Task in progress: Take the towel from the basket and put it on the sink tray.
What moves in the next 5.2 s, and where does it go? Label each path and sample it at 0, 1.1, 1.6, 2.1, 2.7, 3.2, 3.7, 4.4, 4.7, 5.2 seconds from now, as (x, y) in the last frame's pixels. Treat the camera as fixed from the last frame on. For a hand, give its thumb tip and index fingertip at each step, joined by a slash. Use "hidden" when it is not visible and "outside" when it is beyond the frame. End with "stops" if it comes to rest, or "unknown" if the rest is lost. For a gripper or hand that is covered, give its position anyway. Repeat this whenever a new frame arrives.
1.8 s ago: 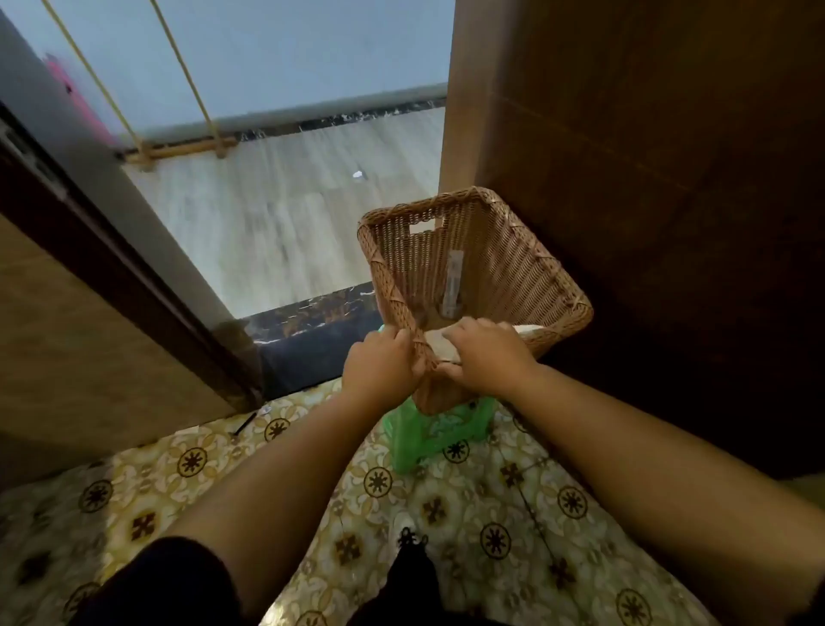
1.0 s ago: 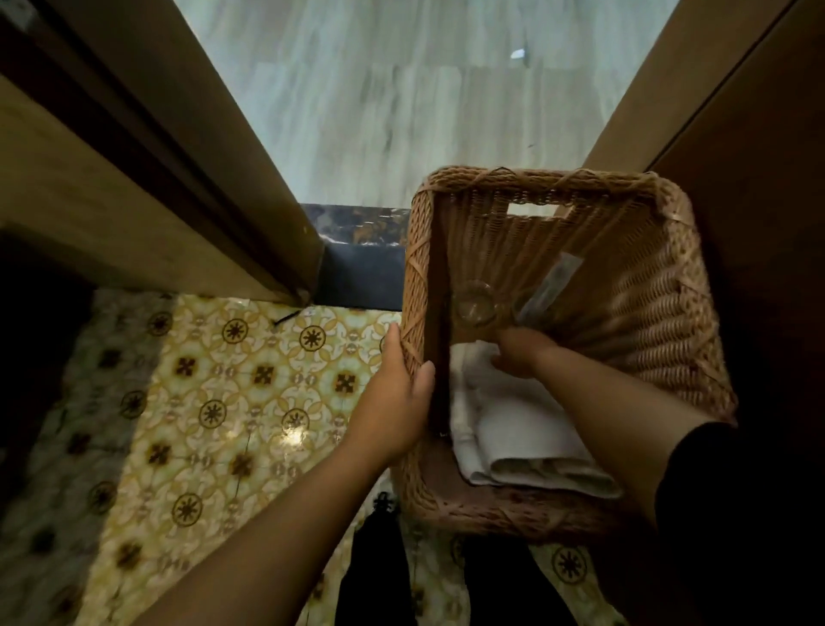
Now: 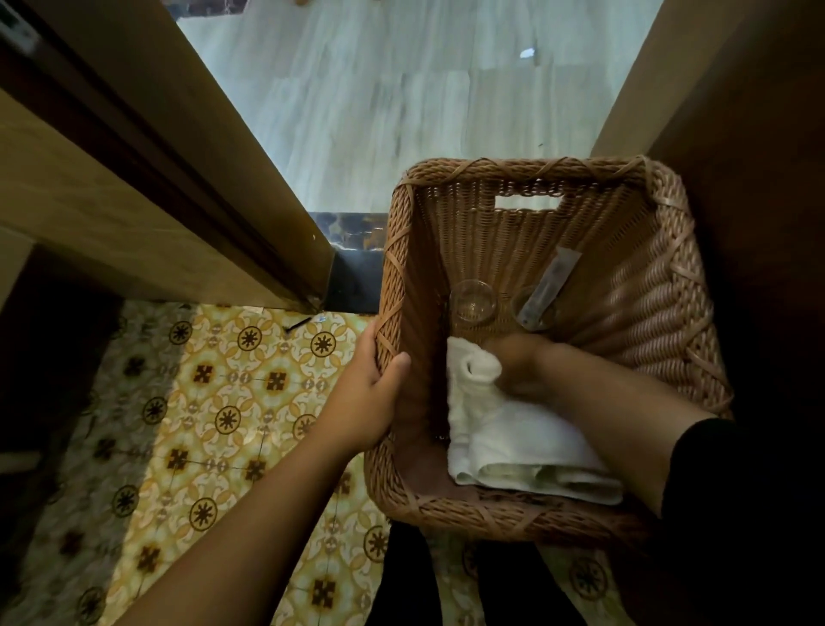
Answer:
white folded towel: (516, 432) outside outside outside outside outside outside outside outside outside
left hand: (406, 351)/(390, 310) (249, 482)/(368, 498) outside outside outside outside outside outside outside outside

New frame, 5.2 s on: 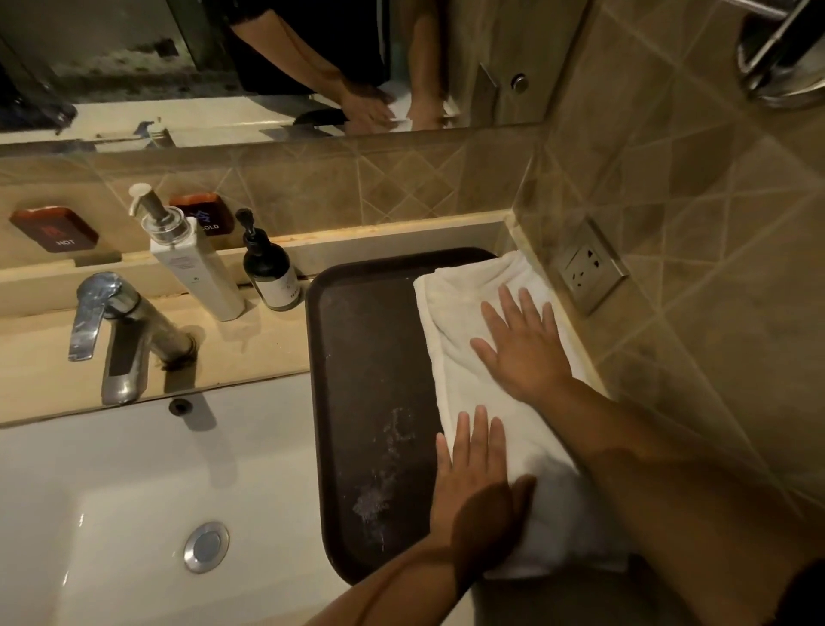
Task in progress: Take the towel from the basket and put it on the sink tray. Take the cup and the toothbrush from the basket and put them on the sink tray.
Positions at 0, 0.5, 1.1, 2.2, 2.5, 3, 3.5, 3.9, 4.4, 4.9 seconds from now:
left hand: (532, 472)/(496, 416) (516, 474)/(488, 416) (409, 507)/(397, 481) unknown
right hand: (473, 339)/(486, 298) (473, 342)/(488, 301) (481, 518)/(513, 472) unknown

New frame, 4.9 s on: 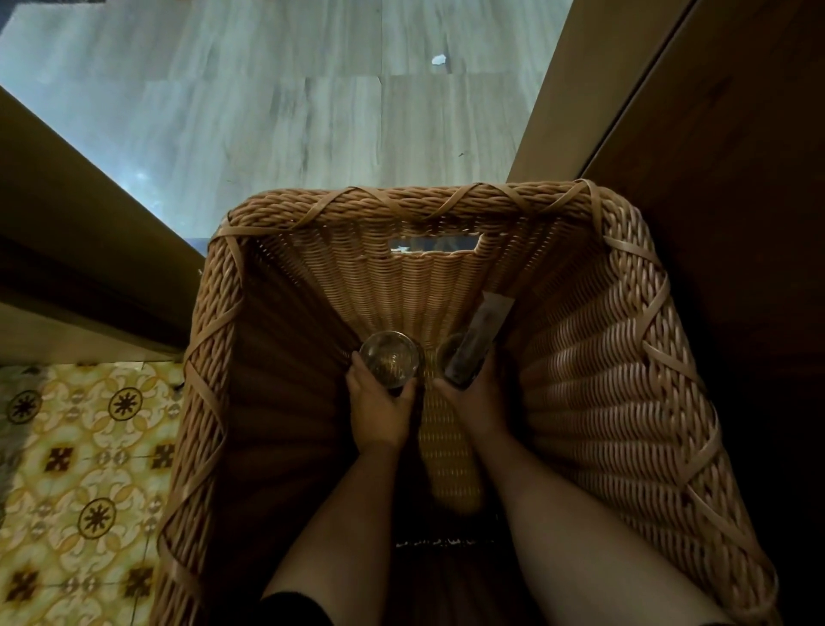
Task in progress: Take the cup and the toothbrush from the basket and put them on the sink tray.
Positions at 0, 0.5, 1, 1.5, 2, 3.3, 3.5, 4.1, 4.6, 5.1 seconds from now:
clear plastic cup: (389, 360) (373, 379) (229, 342) outside hidden outside outside outside outside outside
clear plastic cup: (460, 361) (504, 379) (441, 313) outside outside outside outside outside outside outside
wrapped toothbrush: (478, 338) (536, 330) (462, 235) outside outside outside outside outside outside outside
left hand: (414, 377)/(351, 352) (410, 413)/(325, 349) (313, 433)/(113, 274) outside unknown
right hand: (431, 382)/(484, 340) (461, 410)/(556, 341) (380, 414)/(517, 212) outside unknown

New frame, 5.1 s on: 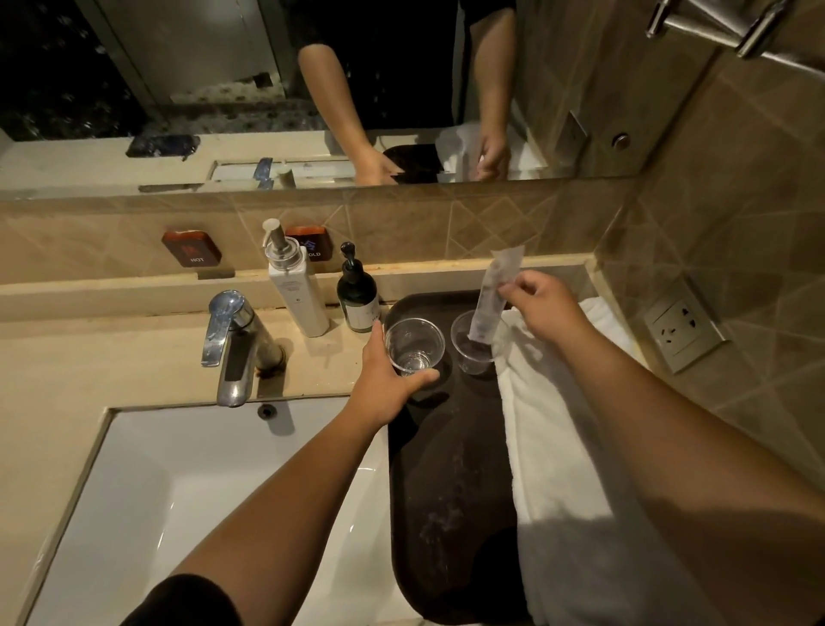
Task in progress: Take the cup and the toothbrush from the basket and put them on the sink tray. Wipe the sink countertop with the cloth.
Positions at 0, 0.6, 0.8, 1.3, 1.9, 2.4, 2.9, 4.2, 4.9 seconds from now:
wrapped toothbrush: (494, 296) (473, 443) (464, 485) (460, 483) (460, 485) (459, 488) (459, 488) hidden hidden
left hand: (439, 371)/(380, 320) (467, 491)/(472, 516) (464, 525)/(463, 536) (464, 520)/(460, 504) (461, 531)/(461, 505) (467, 529)/(457, 503) (362, 512)/(344, 469) outside outside
right hand: (501, 283)/(500, 296) (475, 419)/(478, 437) (468, 458)/(472, 476) (458, 456)/(470, 440) (458, 451)/(471, 427) (494, 455)/(496, 463) (402, 494)/(408, 431) outside outside

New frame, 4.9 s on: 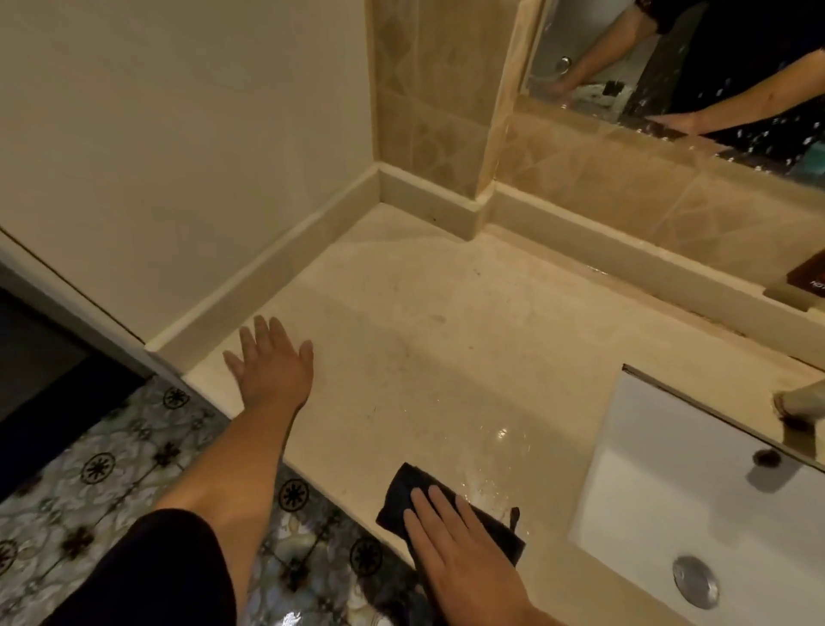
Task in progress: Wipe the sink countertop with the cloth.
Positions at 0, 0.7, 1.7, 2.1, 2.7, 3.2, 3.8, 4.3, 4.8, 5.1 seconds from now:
dark cleaning cloth: (445, 519) (478, 257) (299, 599) (539, 308) (507, 357) (384, 538) (594, 294) (526, 465) (362, 602) (402, 580)
right hand: (408, 584)/(411, 523) (482, 250)/(464, 231) (335, 572)/(306, 539) (547, 299)/(530, 282) (503, 380)/(493, 354) (377, 569)/(358, 514) (602, 316)/(595, 292) (523, 506)/(507, 464) (390, 613)/(379, 564) (412, 546)/(388, 524)

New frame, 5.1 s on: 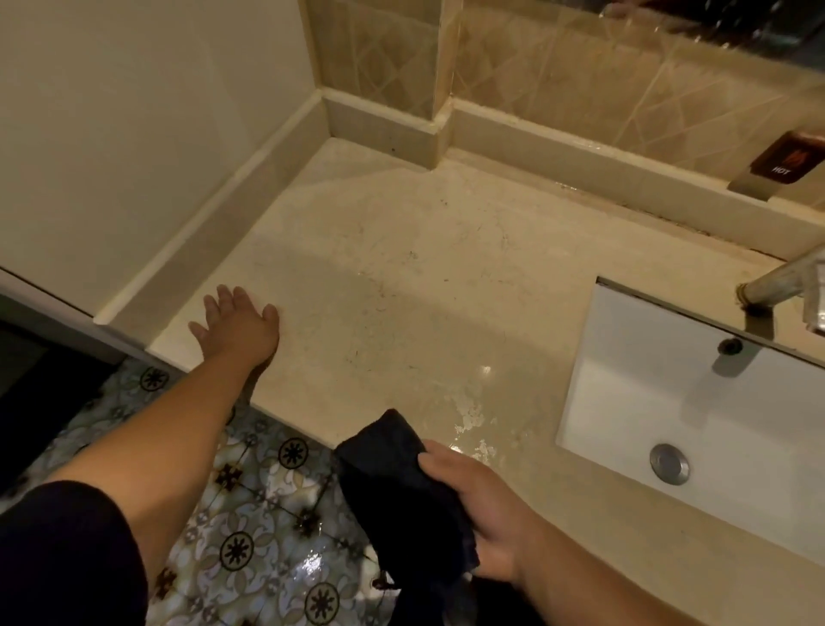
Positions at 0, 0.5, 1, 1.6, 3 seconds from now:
dark cleaning cloth: (404, 501) (476, 396) (471, 435) (493, 319) (459, 435)
left hand: (267, 306)/(234, 292) (450, 367)/(466, 307) (428, 406)/(433, 395) (411, 330)/(427, 324) (456, 447)/(438, 391)
right hand: (409, 468)/(383, 454) (470, 375)/(472, 345) (539, 444)/(516, 424) (554, 346)/(548, 341) (460, 460)/(476, 408)

